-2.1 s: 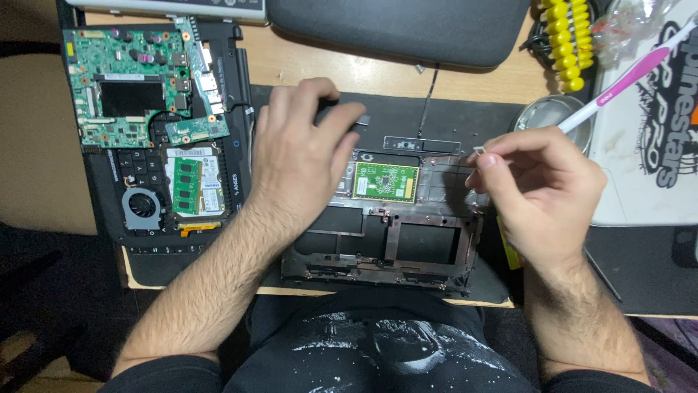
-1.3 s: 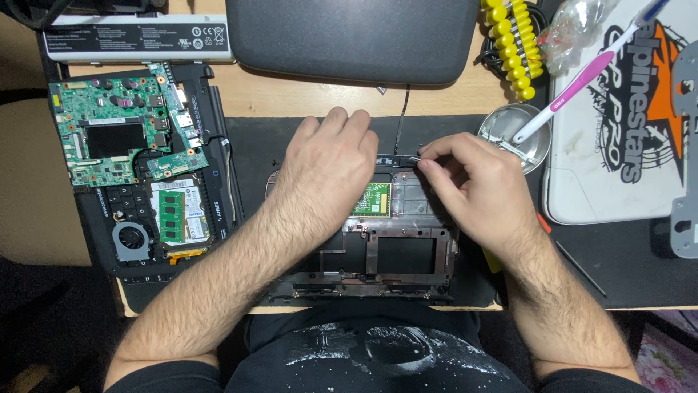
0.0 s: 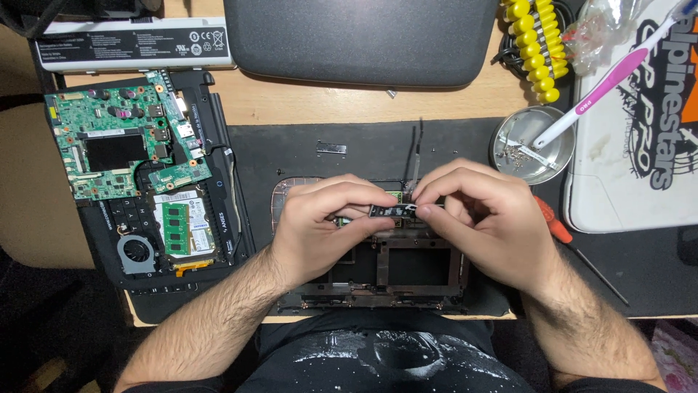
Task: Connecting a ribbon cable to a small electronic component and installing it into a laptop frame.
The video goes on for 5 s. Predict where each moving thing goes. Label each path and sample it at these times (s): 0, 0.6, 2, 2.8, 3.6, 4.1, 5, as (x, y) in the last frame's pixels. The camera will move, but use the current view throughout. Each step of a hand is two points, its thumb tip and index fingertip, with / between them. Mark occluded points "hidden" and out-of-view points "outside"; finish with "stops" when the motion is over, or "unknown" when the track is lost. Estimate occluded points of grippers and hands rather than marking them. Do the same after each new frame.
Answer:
small silver metal clip: (406, 209) (400, 214) (398, 211) (401, 215) (402, 216) (401, 216) (398, 220)
right hand: (419, 207)/(419, 208) (408, 214)/(411, 215) (410, 217)/(411, 210) (414, 218)/(423, 210) (412, 214)/(424, 208) (411, 216)/(420, 203) (411, 216)/(429, 198)

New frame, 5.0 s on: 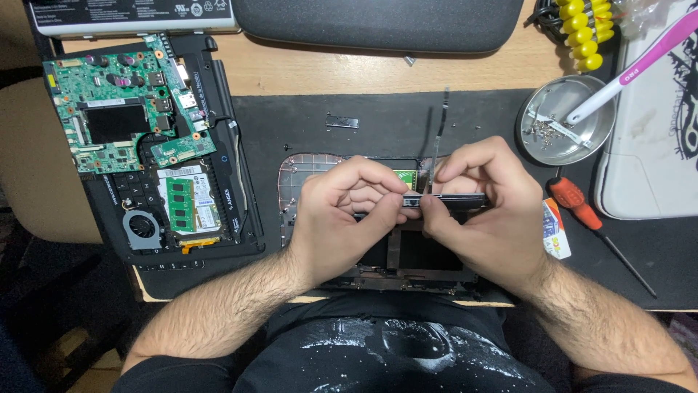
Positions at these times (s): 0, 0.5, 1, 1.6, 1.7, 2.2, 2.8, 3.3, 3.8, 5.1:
left hand: (401, 196)/(401, 192) (406, 201)/(397, 189) (402, 195)/(395, 188) (405, 198)/(397, 187) (406, 198)/(398, 188) (404, 198)/(395, 188) (398, 199)/(398, 182) (403, 219)/(396, 192) (405, 220)/(396, 205) (386, 195)/(378, 195)
right hand: (426, 197)/(447, 178) (423, 198)/(444, 179) (430, 190)/(443, 175) (424, 193)/(449, 175) (425, 195)/(448, 176) (422, 196)/(442, 180) (428, 208)/(452, 180) (435, 208)/(448, 193) (437, 207)/(451, 198) (427, 204)/(447, 196)

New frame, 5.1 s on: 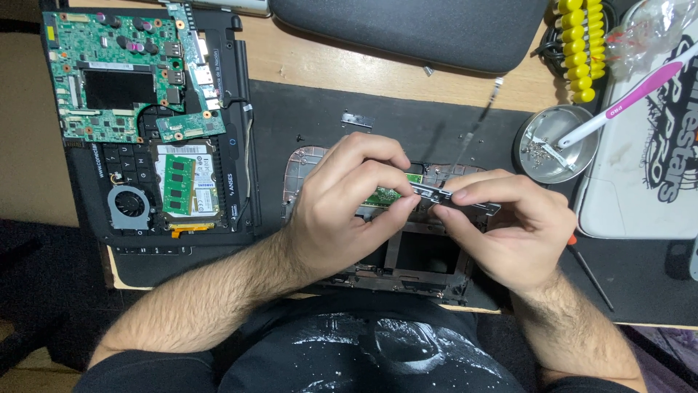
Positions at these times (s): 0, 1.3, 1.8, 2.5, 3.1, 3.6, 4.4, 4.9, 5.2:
narrow black board with ribbon cable: (449, 198) (442, 198) (440, 197) (445, 194) (443, 188) stops
small silver metal clip: (425, 192) (418, 188) (417, 188) (420, 187) (424, 193) (431, 205) stops
left hand: (414, 189)/(405, 190) (403, 180)/(397, 181) (400, 184)/(393, 182) (408, 184)/(409, 173) (405, 192)/(409, 191) (412, 214)/(414, 210) (424, 199)/(416, 195) (415, 204)/(420, 194) (424, 202)/(424, 189)
right hand: (437, 205)/(459, 199) (426, 202)/(442, 196) (425, 202)/(442, 196) (433, 205)/(454, 189) (435, 199)/(443, 196) (421, 212)/(434, 197) (430, 204)/(436, 200) (427, 210)/(436, 201) (425, 209)/(436, 199)

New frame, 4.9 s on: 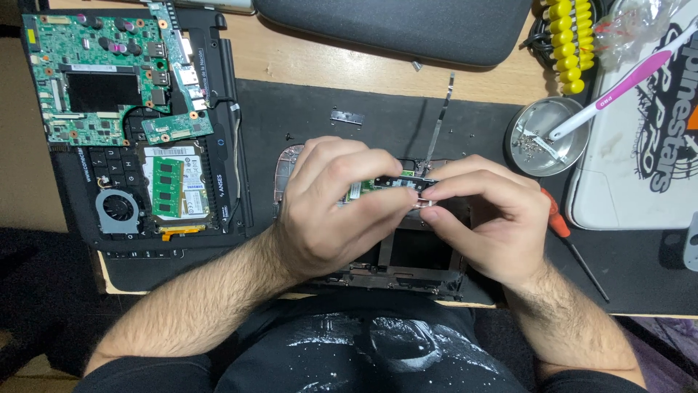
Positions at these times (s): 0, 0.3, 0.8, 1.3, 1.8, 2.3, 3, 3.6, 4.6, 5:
narrow black board with ribbon cable: (429, 184) (430, 182) (430, 183) (432, 186) (434, 188) (438, 192) (438, 193) (439, 195) (431, 196) (430, 195)
small silver metal clip: (423, 203) (421, 202) (417, 195) (411, 185) (411, 185) (414, 190) (417, 194) stops
left hand: (405, 200)/(410, 190) (414, 198)/(413, 185) (408, 194)/(401, 187) (402, 184)/(397, 178) (403, 181)/(401, 179) (406, 188)/(401, 183) (408, 197)/(406, 188) (420, 208)/(415, 186) (408, 191)/(408, 187) (407, 189)/(408, 187)
right hand: (419, 206)/(427, 197) (417, 205)/(427, 195) (429, 201)/(431, 193) (428, 197)/(440, 193) (430, 197)/(441, 196) (436, 201)/(446, 198) (441, 202)/(451, 200) (434, 199)/(457, 195) (427, 196)/(447, 198) (430, 195)/(447, 191)

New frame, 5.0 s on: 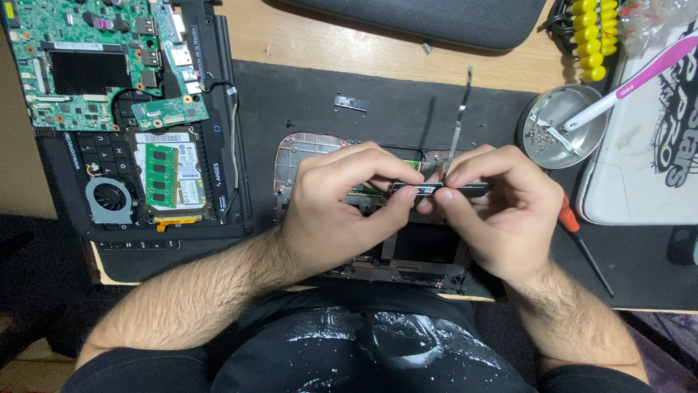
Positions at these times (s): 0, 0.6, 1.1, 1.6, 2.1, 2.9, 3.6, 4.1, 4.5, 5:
left hand: (416, 182)/(417, 181) (417, 185)/(420, 184) (411, 183)/(423, 178) (413, 193)/(419, 186) (411, 191)/(422, 183) (417, 196)/(418, 192) (414, 199)/(420, 196) (415, 198)/(417, 195) (416, 200)/(418, 194) (420, 199)/(422, 192)

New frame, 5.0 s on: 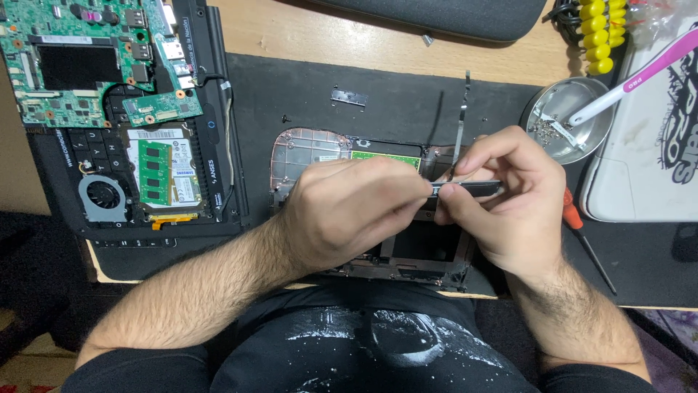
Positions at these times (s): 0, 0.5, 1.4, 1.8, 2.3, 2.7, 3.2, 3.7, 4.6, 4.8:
narrow black board with ribbon cable: (452, 189) (455, 194) (441, 202) (443, 196) (442, 197) (441, 198) (459, 205) (459, 211) (457, 205) (446, 206)
small silver metal clip: (435, 190) (433, 192) (422, 201) (423, 196) (422, 198) (421, 199) (445, 211) (448, 219) (443, 209) hidden
left hand: (420, 197)/(423, 189) (428, 196)/(428, 182) (408, 191)/(421, 192) (416, 191)/(426, 188) (412, 194)/(423, 191) (409, 194)/(422, 195) (436, 229)/(443, 198) (439, 247)/(440, 213) (437, 227)/(441, 198) (435, 237)/(440, 210)
right hand: (439, 188)/(468, 172) (443, 188)/(473, 174) (427, 200)/(454, 195) (430, 194)/(460, 180) (431, 193)/(453, 179) (432, 192)/(450, 178) (456, 200)/(475, 175) (455, 209)/(480, 178) (451, 204)/(474, 179) (444, 201)/(461, 182)

